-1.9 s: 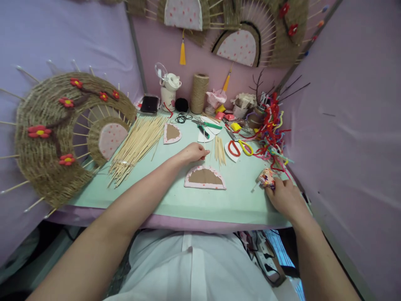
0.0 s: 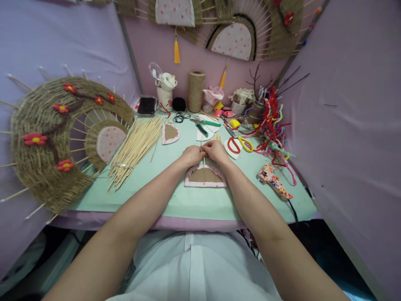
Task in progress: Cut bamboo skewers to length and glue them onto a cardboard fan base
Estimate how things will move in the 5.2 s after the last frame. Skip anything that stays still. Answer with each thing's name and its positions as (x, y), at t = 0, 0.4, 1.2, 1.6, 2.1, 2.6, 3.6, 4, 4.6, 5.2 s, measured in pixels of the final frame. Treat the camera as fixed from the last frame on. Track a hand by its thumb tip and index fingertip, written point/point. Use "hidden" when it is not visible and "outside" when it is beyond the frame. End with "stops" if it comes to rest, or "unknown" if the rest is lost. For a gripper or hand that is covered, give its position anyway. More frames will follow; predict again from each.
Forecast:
right hand: (202, 147)/(201, 151) (203, 148)/(202, 152) (202, 146)/(202, 153) (212, 149)/(211, 152) (214, 174)/(210, 174) (204, 149)/(203, 149) (202, 152)/(201, 151) stops

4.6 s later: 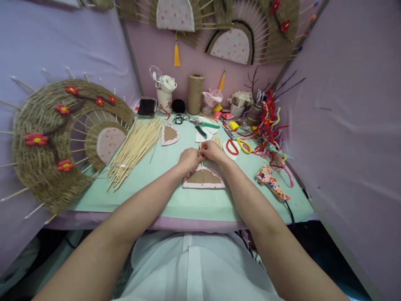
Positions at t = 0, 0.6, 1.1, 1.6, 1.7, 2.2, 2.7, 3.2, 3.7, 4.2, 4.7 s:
left hand: (203, 157)/(200, 161) (203, 157)/(199, 161) (201, 157)/(200, 162) (202, 158)/(201, 159) (202, 157)/(201, 159) (204, 157)/(201, 160) (204, 157)/(200, 161) (201, 151)/(200, 149) (203, 158)/(205, 157) stops
right hand: (201, 153)/(200, 152) (201, 153)/(199, 152) (201, 151)/(200, 148) (207, 186)/(205, 171) stops

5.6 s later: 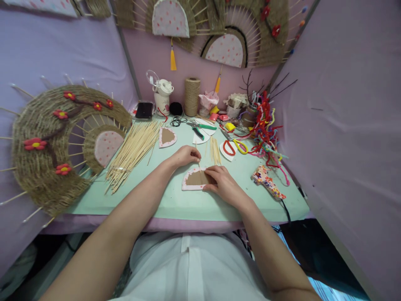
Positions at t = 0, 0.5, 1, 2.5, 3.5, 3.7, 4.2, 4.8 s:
green-handled cutting pliers: (197, 129) (197, 129) (197, 129) (194, 126) (186, 136) (187, 137) stops
white semicircular cutout: (202, 136) (202, 136) (202, 136) (202, 136) (204, 127) stops
right hand: (202, 187)/(201, 174) (202, 187)/(201, 174) (202, 186)/(202, 173) (197, 134)/(200, 130) (202, 143)/(200, 142) (203, 143)/(201, 142) (207, 144)/(205, 138) (205, 143)/(200, 140)

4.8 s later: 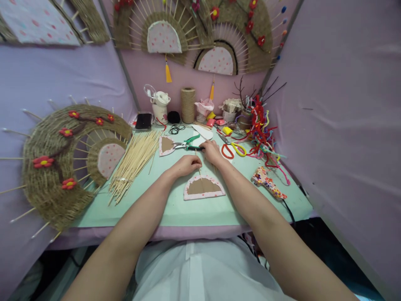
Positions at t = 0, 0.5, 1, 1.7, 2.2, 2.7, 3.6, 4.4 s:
floral hot glue gun: (266, 182) (266, 182) (266, 182) (266, 182) (266, 182) (266, 182) (264, 179) (234, 186)
bamboo skewer: hidden hidden hidden hidden hidden hidden (161, 182) (150, 191)
left hand: (201, 165)/(201, 167) (203, 167)/(202, 168) (199, 162)/(194, 160) (195, 155)/(195, 157) (207, 156)/(208, 155) unknown
right hand: (204, 149)/(199, 146) (204, 149)/(199, 146) (206, 150)/(203, 143) (220, 144)/(218, 141) (221, 147)/(221, 144) (222, 147)/(222, 144) (259, 184)/(269, 177) (230, 195)/(228, 202)

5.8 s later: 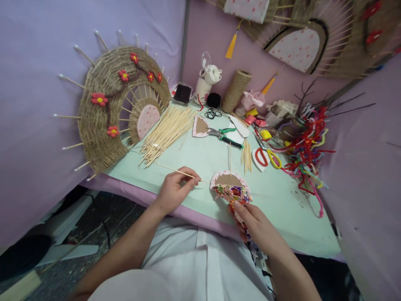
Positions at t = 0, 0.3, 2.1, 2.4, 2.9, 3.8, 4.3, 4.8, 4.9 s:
floral hot glue gun: (234, 196) (233, 196) (279, 194) (290, 200) (304, 207) stops
bamboo skewer: (179, 171) (178, 172) (180, 171) (181, 171) (194, 178) (192, 181) stops
left hand: (198, 179)/(198, 180) (198, 178)/(198, 180) (200, 179)/(200, 180) (203, 180)/(201, 182) (217, 186)/(213, 189) (199, 182)/(204, 183) stops
right hand: (231, 199)/(231, 215) (230, 199)/(231, 216) (277, 199)/(277, 201) (292, 202)/(300, 199) (224, 193)/(221, 193) (230, 196)/(228, 189) (227, 198)/(223, 190) stops

